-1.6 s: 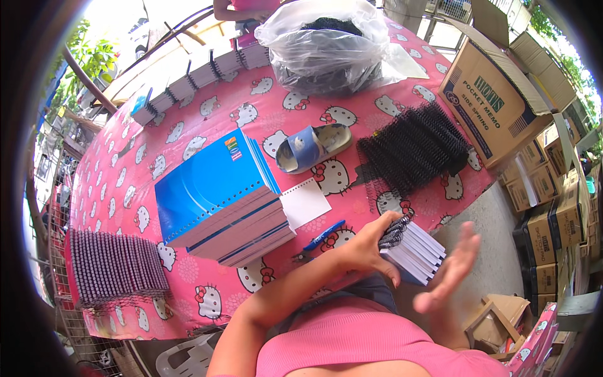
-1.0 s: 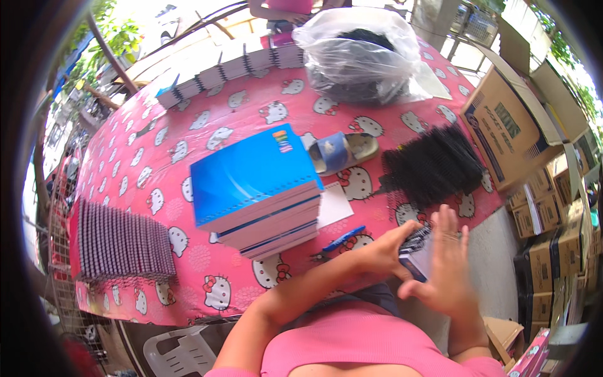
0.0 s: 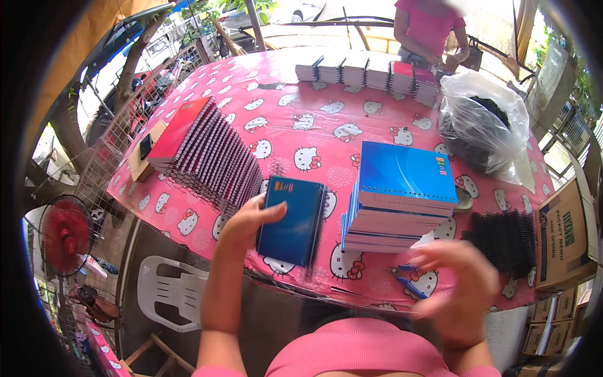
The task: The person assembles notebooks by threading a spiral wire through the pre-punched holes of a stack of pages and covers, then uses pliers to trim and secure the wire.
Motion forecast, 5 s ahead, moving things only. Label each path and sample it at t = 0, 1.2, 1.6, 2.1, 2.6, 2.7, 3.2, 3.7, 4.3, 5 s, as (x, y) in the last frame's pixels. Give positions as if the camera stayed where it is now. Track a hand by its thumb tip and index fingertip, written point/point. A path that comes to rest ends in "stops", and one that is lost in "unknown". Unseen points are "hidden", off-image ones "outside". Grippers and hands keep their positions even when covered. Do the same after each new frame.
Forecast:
bundle of spiral-bound blue notebooks: (292, 222) (295, 207) stops
stack of unbound blue notebooks: (405, 181) (424, 185) (432, 186) (438, 184) (447, 186) (442, 186) (445, 185) (452, 188) (435, 168) (412, 183)
left hand: (285, 204)/(291, 197) (361, 195)/(372, 171) (366, 210)/(381, 180) (362, 211)/(379, 179) (364, 210)/(373, 171) (366, 216)/(374, 176) (358, 205)/(378, 170) (367, 218)/(371, 170) (426, 201)/(392, 119) (402, 216)/(382, 148)
right hand: (403, 312)/(429, 238) (465, 159)/(441, 183) (464, 172)/(446, 188) (465, 175)/(449, 184) (469, 178)/(453, 184) (468, 177)/(453, 181) (469, 179)/(453, 183) (477, 181)/(460, 183) (437, 215)/(468, 142) (414, 219)/(448, 152)

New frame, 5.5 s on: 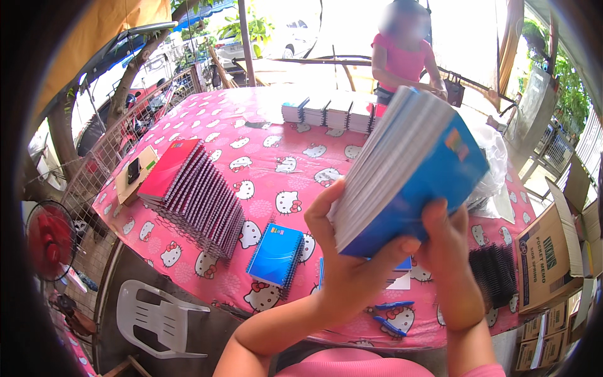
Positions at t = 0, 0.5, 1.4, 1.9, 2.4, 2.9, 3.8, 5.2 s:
stack of unbound blue notebooks: (407, 174) (379, 254) stops
blue notebook: hidden (381, 231) (388, 217) (395, 219) stops
blue and white slipper: (438, 238) (438, 238) (438, 238) (438, 238) (438, 238) (438, 238) (438, 238) (433, 203)
left hand: (409, 245)/(332, 183) (349, 230)/(331, 206) (349, 219)/(293, 158) (381, 207)/(387, 189) (401, 210)/(400, 187) (398, 207)/(396, 194) (403, 216)/(403, 198) (411, 217)/(399, 197)
right hand: (437, 202)/(413, 164) (376, 242)/(370, 223) (418, 214)/(424, 196) (452, 228)/(463, 223) (446, 265)/(456, 263) (452, 224)/(454, 204) (435, 220)/(443, 204) (441, 217)/(446, 200)

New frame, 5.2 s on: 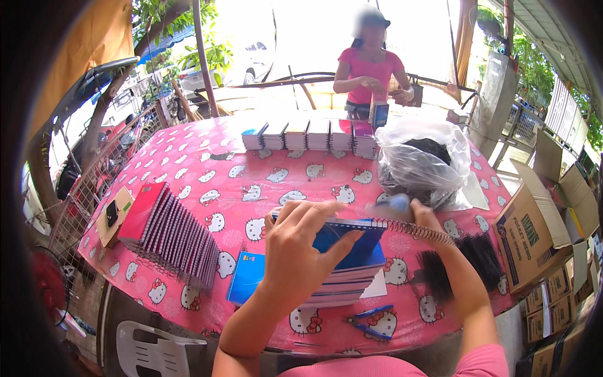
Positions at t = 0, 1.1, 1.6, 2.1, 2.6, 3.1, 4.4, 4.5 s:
blue notebook: (337, 238) (332, 247) (331, 247) (318, 224) (337, 243) (244, 238) (254, 271) (254, 271)
black spiral wire: (411, 229) (350, 232) (332, 225) (344, 224) (362, 242) (227, 228) hidden hidden
blue and white slipper: (396, 207) (340, 189) (350, 185) (391, 243) stops
blue-handled pliers: (369, 321) (369, 321) (369, 321) (359, 321) (387, 304) (359, 322) (374, 316) (374, 316)
left hand: (357, 231)/(341, 214) (286, 232)/(273, 212) (284, 239)/(274, 222) (330, 279)/(333, 264) (347, 287)/(348, 274) (213, 271)/(215, 279) (349, 244)/(356, 232) (351, 245)/(359, 232)
right hand: (406, 219)/(408, 202) (368, 199)/(355, 182) (375, 204)/(366, 181) (363, 329)/(368, 308) (377, 320)/(389, 283) (357, 335)/(355, 309) (401, 263)/(414, 246) (403, 269)/(415, 255)

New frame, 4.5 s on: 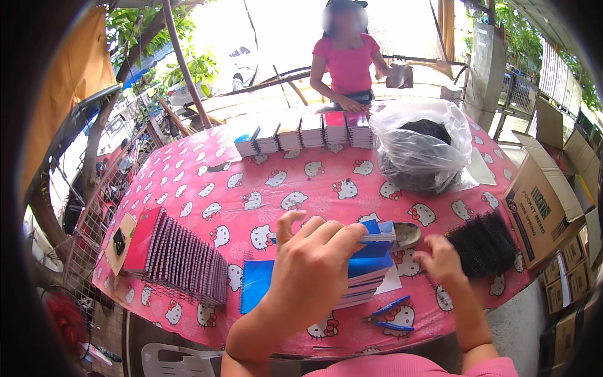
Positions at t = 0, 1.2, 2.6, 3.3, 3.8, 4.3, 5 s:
blue notebook: (344, 242) (354, 248) (352, 248) (343, 250) stops
black spiral wire: hidden (409, 230) (402, 233) (413, 234) (411, 233) (385, 235) (366, 234)
blue and white slipper: (402, 235) hidden hidden (396, 236) (412, 191) (354, 184) (398, 196)
left hand: (352, 248)/(358, 235) (371, 238)/(364, 230) (362, 245)/(361, 245) (356, 253)/(344, 229) (361, 245)/(345, 225) (314, 248)/(296, 225) (316, 250)/(304, 229)
right hand: (414, 259)/(424, 244) (388, 234)/(389, 225) (381, 242)/(385, 231) (401, 251)/(402, 225) (402, 200)/(393, 187) (383, 191)/(358, 162) (418, 205)/(417, 196)

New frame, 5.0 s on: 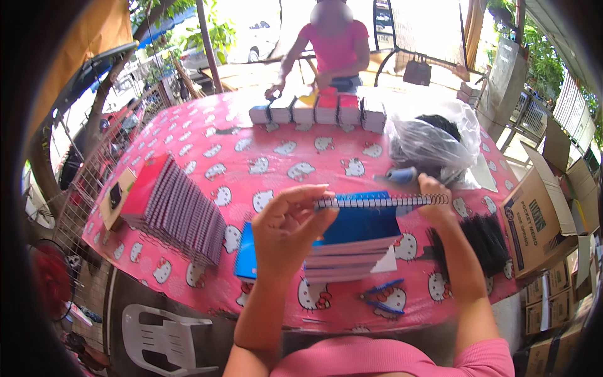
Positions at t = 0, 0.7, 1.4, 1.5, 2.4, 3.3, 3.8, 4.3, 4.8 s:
blue notebook: (353, 220) (352, 220) (329, 215) (334, 217) (237, 238) (253, 251) stops
black spiral wire: (382, 201) (371, 200) (360, 209) (362, 213) hidden hidden hidden hidden hidden
blue and white slipper: (405, 179) (408, 217) stops
blue-handled pliers: (381, 296) (381, 296) (373, 301) (378, 302) (365, 304) hidden hidden hidden (372, 301)
left hand: (329, 210)/(320, 188) (320, 212)/(307, 193) (344, 258)/(348, 243) (347, 256)/(346, 243) (205, 293)/(183, 265) (238, 280)/(226, 269) (268, 237)/(252, 225) (256, 231)/(254, 229) (229, 258)/(230, 249)
right hand: (421, 193)/(422, 184) (542, 283)/(580, 241) (374, 314)/(378, 284) (376, 316)/(380, 288) (363, 314)/(368, 293) (384, 277)/(381, 267) (306, 289)/(295, 268) (305, 285)/(292, 258) (383, 250)/(385, 229)

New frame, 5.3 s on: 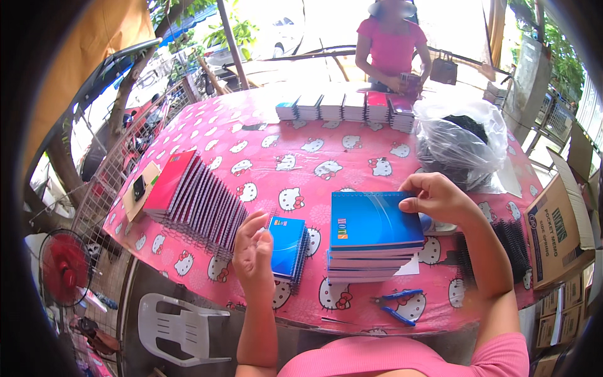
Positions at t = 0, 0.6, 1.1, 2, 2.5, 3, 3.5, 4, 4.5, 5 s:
blue notebook: (375, 219) (397, 210) (398, 215) (398, 219) (400, 217) (399, 218) (398, 215) (400, 221) (398, 223) (399, 217)
black spiral wire: hidden hidden hidden (467, 205) (464, 201) (457, 205) (457, 204) (474, 211) (467, 216) (451, 210)
blue and white slipper: (437, 221) (437, 221) (437, 221) (437, 221) (437, 221) (437, 221) (437, 221) (428, 221) (426, 165) (483, 141)
left hand: (267, 236)/(263, 217) (387, 208)/(391, 197) (403, 214)/(399, 195) (405, 209)/(400, 194) (408, 208)/(405, 191) (403, 208)/(407, 182) (405, 213)/(397, 198) (402, 214)/(392, 193) (400, 214)/(386, 195) (407, 210)/(385, 178)
right hand: (400, 206)/(401, 193) (451, 237)/(465, 230) (474, 235)/(475, 226) (449, 209)/(451, 195) (450, 209)/(449, 195) (444, 216)/(438, 190) (437, 211)/(443, 193) (434, 232)/(445, 209) (436, 185)/(441, 171) (448, 170)/(446, 152)

